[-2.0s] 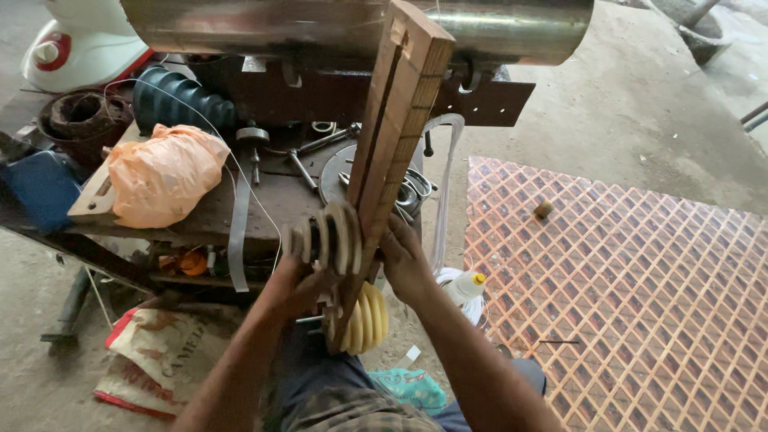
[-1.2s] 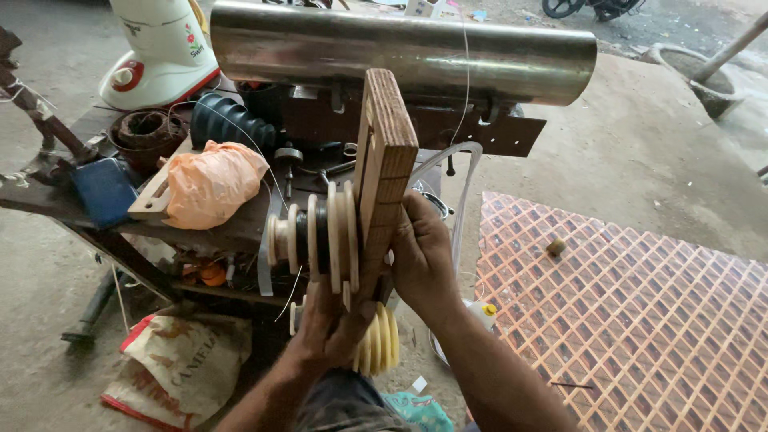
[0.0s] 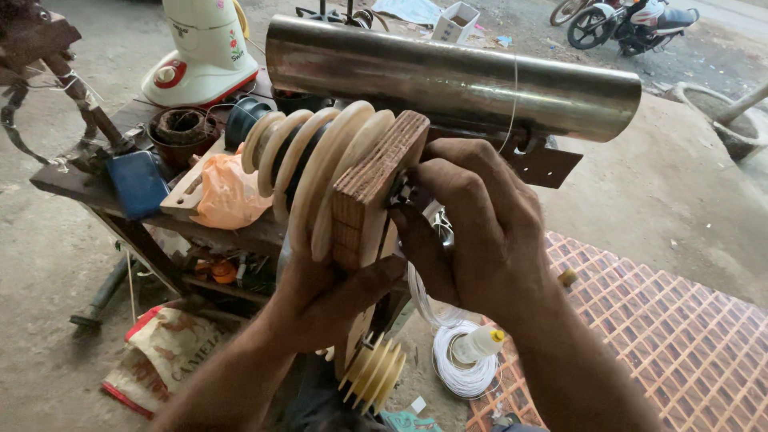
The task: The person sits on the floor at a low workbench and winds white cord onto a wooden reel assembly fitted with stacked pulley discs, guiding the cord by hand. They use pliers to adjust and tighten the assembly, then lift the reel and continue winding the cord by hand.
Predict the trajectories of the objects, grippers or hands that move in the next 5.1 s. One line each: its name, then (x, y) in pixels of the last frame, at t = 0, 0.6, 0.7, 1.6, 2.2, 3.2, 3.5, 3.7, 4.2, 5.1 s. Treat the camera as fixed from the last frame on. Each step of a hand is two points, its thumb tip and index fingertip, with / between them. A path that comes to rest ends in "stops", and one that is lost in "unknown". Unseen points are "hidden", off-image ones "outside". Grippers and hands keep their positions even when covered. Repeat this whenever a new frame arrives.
wooden reel assembly with stacked pulley discs: (350, 198) (363, 201) (357, 200) (369, 190) (373, 189) (393, 193) (377, 186) (350, 178) (352, 184) (373, 175)
metal pliers: hidden hidden hidden hidden hidden hidden hidden (417, 229) (417, 229) (449, 276)
steel hex nut: (402, 190) (415, 193) (409, 195) (414, 183) hidden hidden (432, 174) (398, 158) (404, 169) (425, 161)
left hand: (390, 267)/(372, 179) (385, 275)/(365, 186) (383, 274)/(368, 187) (390, 270)/(384, 191) (395, 264)/(396, 199) (411, 267)/(423, 221) (397, 251)/(373, 159) (381, 241)/(384, 197) (388, 252)/(384, 217) (387, 246)/(373, 140)
right hand: (401, 202)/(420, 171) (416, 224)/(426, 201) (410, 236)/(414, 214) (413, 189)/(418, 203) (440, 171)/(433, 205) (440, 181)/(442, 190) (472, 227)/(456, 234) (469, 239)/(464, 234) (464, 250)/(450, 261) (499, 301)/(479, 302)

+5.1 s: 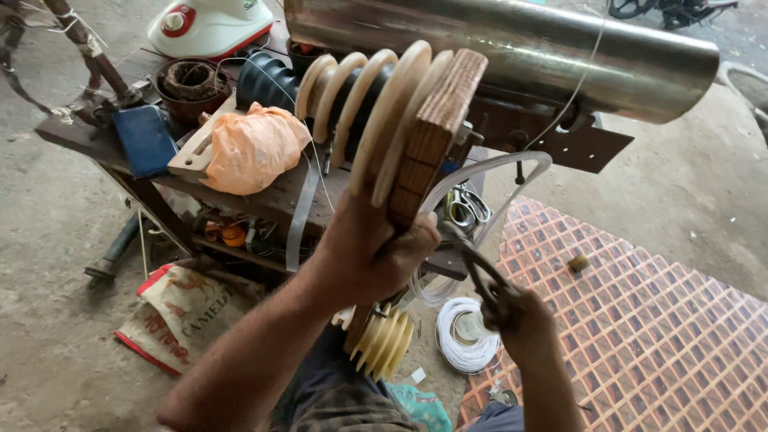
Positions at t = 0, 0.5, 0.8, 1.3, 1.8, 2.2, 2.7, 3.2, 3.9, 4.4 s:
wooden reel assembly with stacked pulley discs: (402, 146) (423, 156) (422, 161) (414, 156) (453, 167) (450, 165) (442, 167) (444, 168) stops
metal pliers: (478, 266) hidden hidden (623, 193) hidden outside (720, 205) hidden (729, 215) (649, 179)
steel hex nut: (464, 133) (490, 146) (484, 147) (476, 147) (491, 152) (503, 156) (509, 166) hidden hidden (519, 172)
left hand: (410, 228)/(406, 105) (440, 224)/(454, 127) (432, 234)/(429, 106) (423, 232)/(432, 126) (453, 242)/(459, 227) (442, 239)/(479, 104) (447, 252)/(455, 247) (450, 253)/(462, 224) (452, 257)/(458, 259) (446, 264)/(443, 268)
right hand: (516, 288)/(495, 287) (554, 335)/(560, 302) (597, 242)/(626, 201) (640, 223)/(641, 147) (594, 289)/(586, 263) (649, 235)/(665, 177) (658, 236)/(678, 166) (595, 317)/(575, 268) (664, 228)/(674, 171) (617, 244)/(655, 204)

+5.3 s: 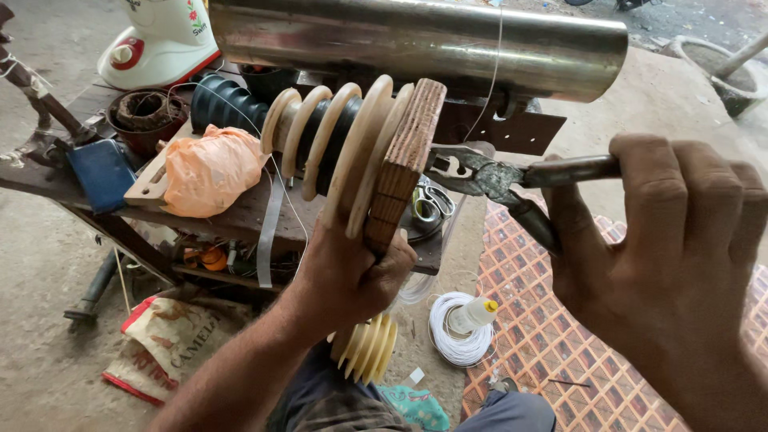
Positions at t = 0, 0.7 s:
wooden reel assembly with stacked pulley discs: (374, 170) (404, 160)
metal pliers: (518, 186) (536, 182)
left hand: (392, 249)/(385, 256) (415, 247)/(411, 198)
right hand: (561, 206)/(560, 145) (536, 240)/(566, 204)

